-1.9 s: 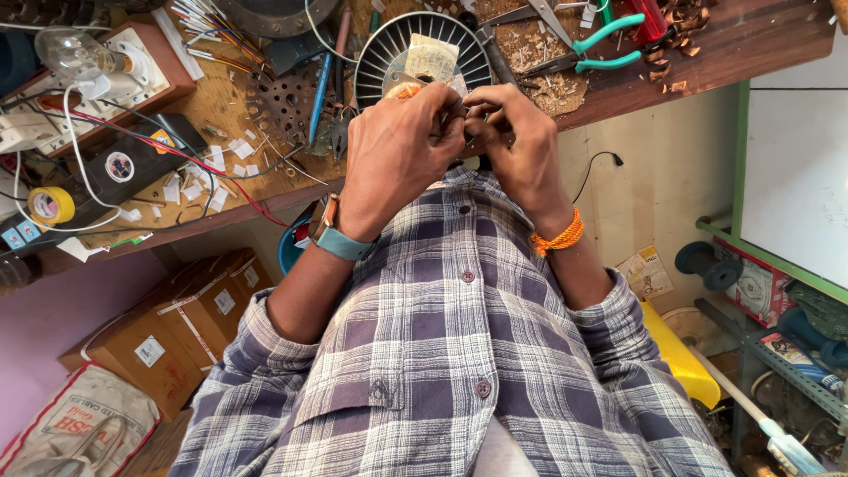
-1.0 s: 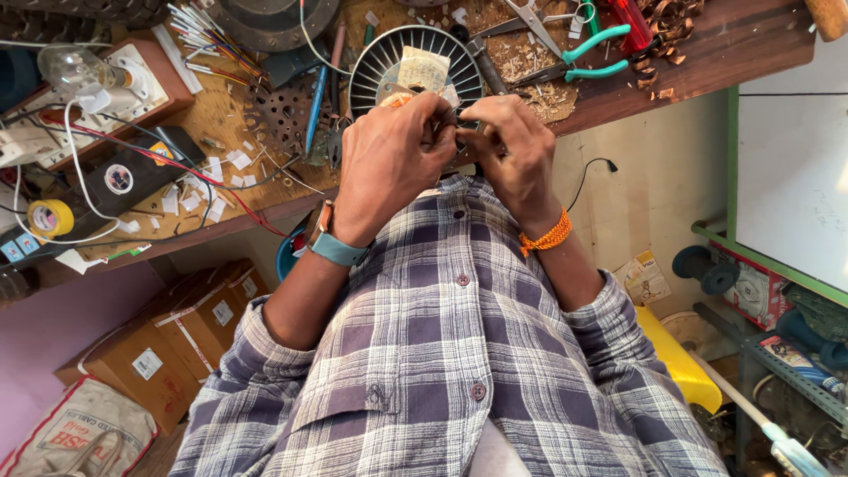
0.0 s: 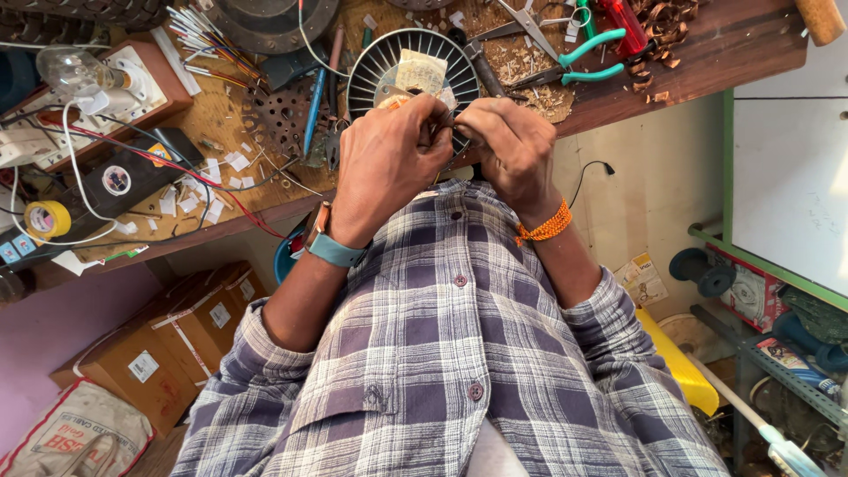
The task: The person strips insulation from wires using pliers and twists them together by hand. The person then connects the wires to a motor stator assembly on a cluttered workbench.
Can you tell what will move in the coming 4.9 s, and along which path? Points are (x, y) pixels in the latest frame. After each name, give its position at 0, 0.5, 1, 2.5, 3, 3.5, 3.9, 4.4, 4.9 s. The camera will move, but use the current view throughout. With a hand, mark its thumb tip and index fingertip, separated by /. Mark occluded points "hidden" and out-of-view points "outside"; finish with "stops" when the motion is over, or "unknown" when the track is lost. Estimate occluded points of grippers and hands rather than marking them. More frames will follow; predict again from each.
metal scissors: (526, 20) (526, 20) (526, 20) outside outside (406, 71) (412, 65) (411, 58) (407, 68)
left hand: (448, 129)/(439, 120) (446, 130)/(439, 120) (449, 129)/(439, 118) (450, 136)/(468, 136) (432, 112)/(439, 98) (425, 116)/(418, 88) (420, 114)/(411, 83) (430, 126)/(416, 102) (435, 105)/(412, 81)
right hand: (463, 125)/(466, 114) (454, 129)/(459, 115) (459, 119)/(466, 117) (568, 15)/outside outside (434, 58)/(406, 54) (440, 56)/(410, 56) (440, 58)/(420, 50) (437, 66)/(417, 61)

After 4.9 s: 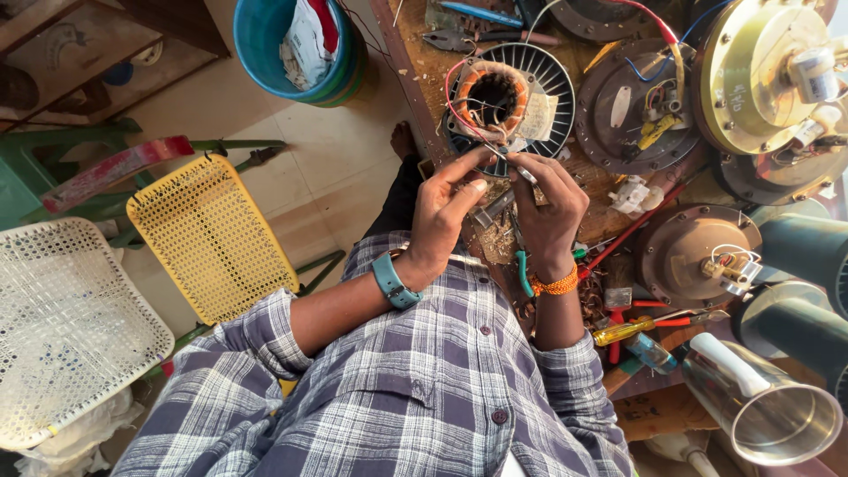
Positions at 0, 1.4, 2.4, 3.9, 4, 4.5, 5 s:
metal scissors: (511, 163) (518, 171) (579, 217) stops
short red wire: (448, 93) (448, 93) (438, 83) (467, 225) (465, 226) (448, 222) (435, 199)
left hand: (481, 185)/(493, 149) (481, 187)/(495, 155) (396, 62)/(415, 52) (444, 226)/(461, 212) (448, 225)/(465, 218) (435, 186)/(446, 189) (412, 168)/(422, 168)
right hand: (512, 169)/(513, 154) (522, 179)/(517, 157) (625, 229)/(623, 217) (465, 237)/(457, 235) (462, 236)/(457, 241) (479, 222)/(447, 231) (483, 210)/(484, 175)

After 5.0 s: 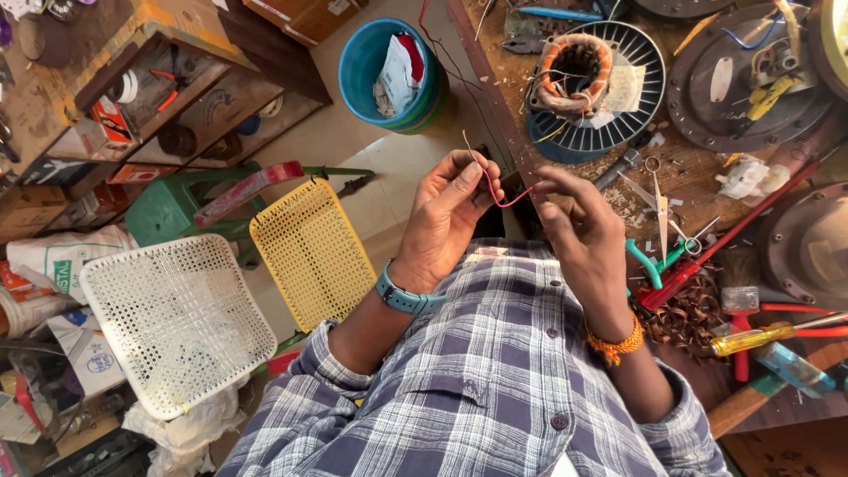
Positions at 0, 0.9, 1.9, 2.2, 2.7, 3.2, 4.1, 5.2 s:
short red wire: (497, 200) hidden (565, 227) (567, 239) (570, 240) hidden hidden (602, 207)
left hand: (471, 168)/(481, 168) (474, 185)/(473, 178) (550, 233)/(550, 223) (554, 244)/(553, 243) (549, 245)/(560, 249) (537, 476)/outside (541, 377)/(512, 385) (584, 191)/(585, 193)
right hand: (545, 208)/(545, 173) (584, 215)/(578, 207) (568, 223)/(578, 213) (571, 230)/(568, 238) (599, 227)/(577, 234) (630, 213)/(600, 225) (651, 219)/(619, 227) (633, 238)/(645, 222)

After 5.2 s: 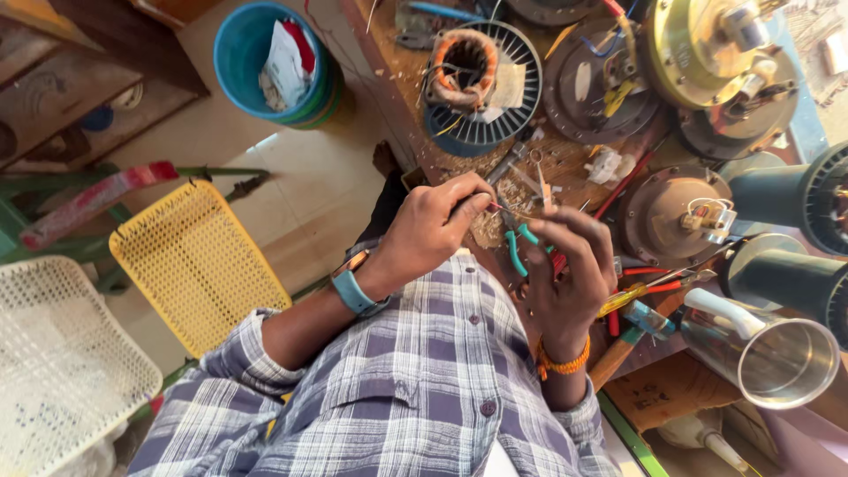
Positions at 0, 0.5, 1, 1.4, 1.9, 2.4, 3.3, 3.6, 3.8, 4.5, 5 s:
short red wire: (504, 209) (493, 216) (502, 218) (501, 223) (495, 226) (511, 232) (436, 406) hidden hidden hidden hidden
left hand: (488, 197)/(488, 199) (486, 216)/(485, 210) (488, 224)/(501, 203) (493, 226)/(489, 218) (488, 231)/(480, 222) (495, 232)/(492, 223) (379, 227)/(387, 212) (389, 204)/(394, 192) (362, 212)/(370, 201) (432, 145)/(439, 141) (450, 140)/(455, 129)
right hand: (532, 238)/(541, 223) (502, 219)/(510, 214) (505, 223)/(514, 217) (514, 228)/(522, 225) (516, 232)/(522, 230) (550, 241)/(553, 246) (458, 445)/(452, 438) (448, 302)/(446, 301) (467, 223)/(479, 219) (386, 207)/(388, 204) (376, 215)/(376, 210)

